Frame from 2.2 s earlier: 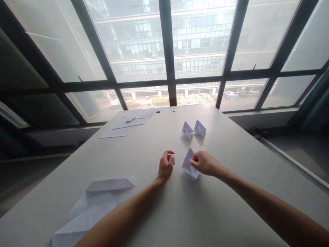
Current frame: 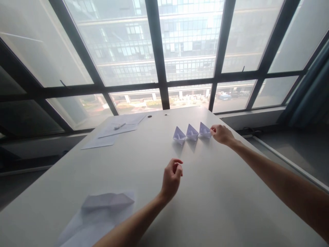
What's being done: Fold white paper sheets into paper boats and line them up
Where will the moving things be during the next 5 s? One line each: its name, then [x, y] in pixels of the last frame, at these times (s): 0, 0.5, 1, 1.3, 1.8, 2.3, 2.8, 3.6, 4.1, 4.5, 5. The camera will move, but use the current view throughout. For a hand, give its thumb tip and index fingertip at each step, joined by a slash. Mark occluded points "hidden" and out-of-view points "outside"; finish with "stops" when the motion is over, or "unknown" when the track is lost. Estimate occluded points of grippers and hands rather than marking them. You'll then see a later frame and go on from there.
creased white paper sheet: [98, 221] [148, 224] [176, 213] [182, 191] [182, 189] [181, 184] [185, 179] [184, 191] [182, 189] [183, 187] [184, 186]
left hand: [180, 166]/[182, 164] [194, 137]/[195, 135] [155, 227]/[160, 185] [167, 202]/[168, 172] [165, 188]/[170, 175] [165, 178]/[169, 180] [168, 182]/[167, 166] [182, 209]/[185, 183] [177, 201]/[175, 174] stops
right hand: [211, 131]/[211, 132] outside/[172, 237] [194, 207]/[190, 203] [193, 194]/[186, 177] [196, 179]/[195, 179] [197, 177]/[197, 177] [204, 164]/[204, 166] [189, 190]/[181, 175] [187, 190]/[187, 168] [192, 186]/[192, 165] unknown

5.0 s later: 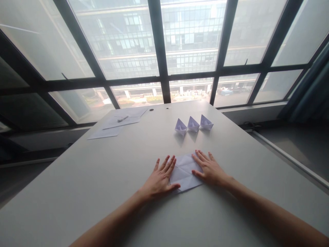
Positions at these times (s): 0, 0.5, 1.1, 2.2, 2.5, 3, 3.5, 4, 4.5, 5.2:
creased white paper sheet: [185, 173] [185, 173] [186, 176] [190, 173] [191, 174] [180, 182] [182, 182] stops
left hand: [179, 186]/[177, 160] [180, 186]/[179, 163] [181, 186]/[186, 171] [179, 188]/[186, 175] [180, 187]/[187, 175] [166, 164]/[168, 156] [182, 191]/[183, 166] [182, 190]/[184, 167] unknown

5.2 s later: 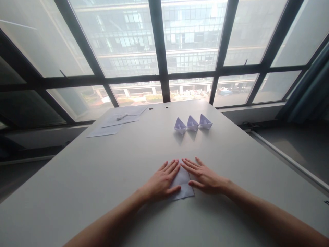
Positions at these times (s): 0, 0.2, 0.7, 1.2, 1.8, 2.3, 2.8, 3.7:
creased white paper sheet: [181, 180] [182, 180] [181, 178] [181, 179] [181, 179] [181, 176] [181, 173] [175, 166]
left hand: [180, 188]/[183, 165] [181, 188]/[183, 165] [179, 182]/[181, 163] unknown

